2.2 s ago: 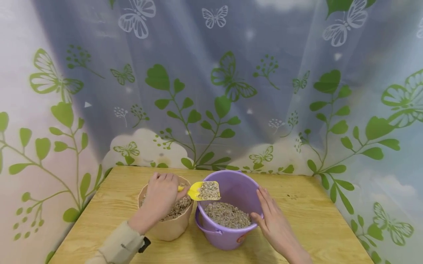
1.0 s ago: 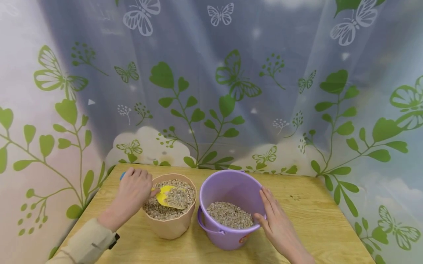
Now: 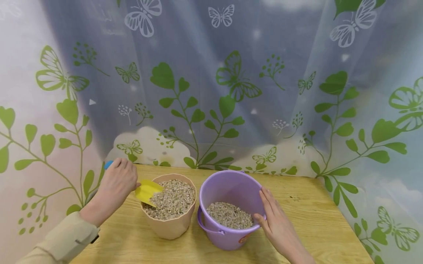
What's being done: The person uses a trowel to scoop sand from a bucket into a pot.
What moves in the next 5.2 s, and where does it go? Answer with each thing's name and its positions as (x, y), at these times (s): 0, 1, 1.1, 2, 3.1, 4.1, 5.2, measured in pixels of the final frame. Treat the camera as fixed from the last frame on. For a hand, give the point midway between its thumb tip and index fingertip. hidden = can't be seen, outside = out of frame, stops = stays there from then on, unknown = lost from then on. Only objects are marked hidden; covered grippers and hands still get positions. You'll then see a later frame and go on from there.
yellow toy trowel with blue handle tip: (142, 188) (180, 174) (187, 176) (219, 198) (220, 208) (231, 201) (214, 191)
left hand: (138, 179) (168, 167) (176, 167) (220, 177) (220, 193) (225, 187) (204, 184)

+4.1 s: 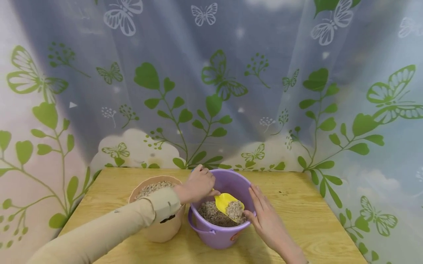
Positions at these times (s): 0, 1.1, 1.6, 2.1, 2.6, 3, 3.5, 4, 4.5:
yellow toy trowel with blue handle tip: (221, 200) (204, 191) (189, 190) (158, 189) (158, 193) (154, 188) (144, 183) (134, 177) (160, 175)
left hand: (215, 186) (193, 184) (179, 184) (149, 186) (150, 185) (149, 178) (138, 174) (131, 166) (150, 166)

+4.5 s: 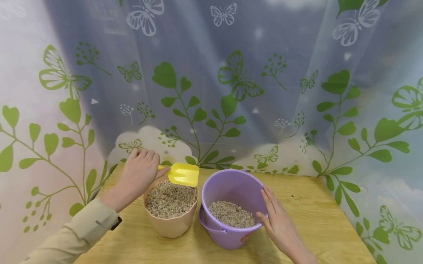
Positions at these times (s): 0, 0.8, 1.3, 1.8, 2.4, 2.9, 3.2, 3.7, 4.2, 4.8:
yellow toy trowel with blue handle tip: (174, 172) (219, 187) (221, 184) (221, 202) (223, 206) (228, 208) (235, 205) (232, 190) (222, 189) (212, 188)
left hand: (165, 163) (214, 173) (221, 181) (225, 182) (225, 189) (230, 194) (230, 191) (223, 180) (212, 182) (203, 183)

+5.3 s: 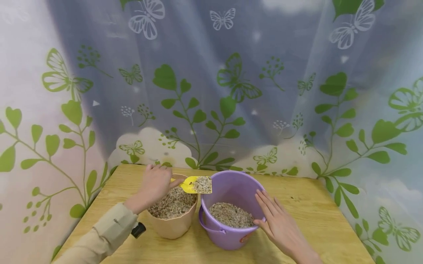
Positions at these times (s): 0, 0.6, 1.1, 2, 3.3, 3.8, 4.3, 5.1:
yellow toy trowel with blue handle tip: (188, 184) (172, 188) (167, 181) (147, 180) (229, 184) (232, 181) (234, 202) (236, 208)
left hand: (178, 180) (163, 183) (162, 175) (138, 173) (222, 167) (233, 183) (238, 182) (235, 193)

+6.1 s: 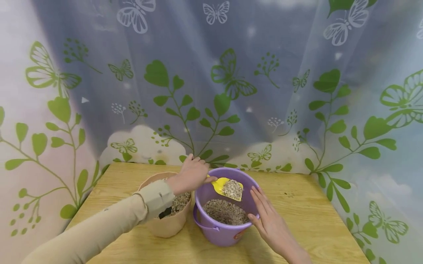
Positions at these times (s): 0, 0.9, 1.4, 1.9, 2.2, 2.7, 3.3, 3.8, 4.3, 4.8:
yellow toy trowel with blue handle tip: (219, 185) (208, 188) (194, 186) (177, 182) (164, 182) (158, 195) (154, 195) (141, 195) (133, 186) (143, 169)
left hand: (211, 176) (198, 181) (185, 180) (168, 179) (157, 177) (149, 190) (148, 185) (137, 183) (129, 173) (134, 162)
right hand: (248, 198) (249, 199) (248, 200) (239, 207) stops

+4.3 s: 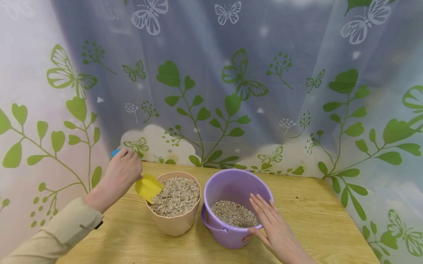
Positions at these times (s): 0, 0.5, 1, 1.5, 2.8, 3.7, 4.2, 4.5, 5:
yellow toy trowel with blue handle tip: (143, 184) (153, 168) (193, 174) (219, 185) (221, 201) (226, 209) (236, 207) (237, 197) (229, 192)
left hand: (140, 171) (145, 160) (182, 169) (211, 174) (227, 188) (226, 202) (231, 196) (230, 188) (221, 184)

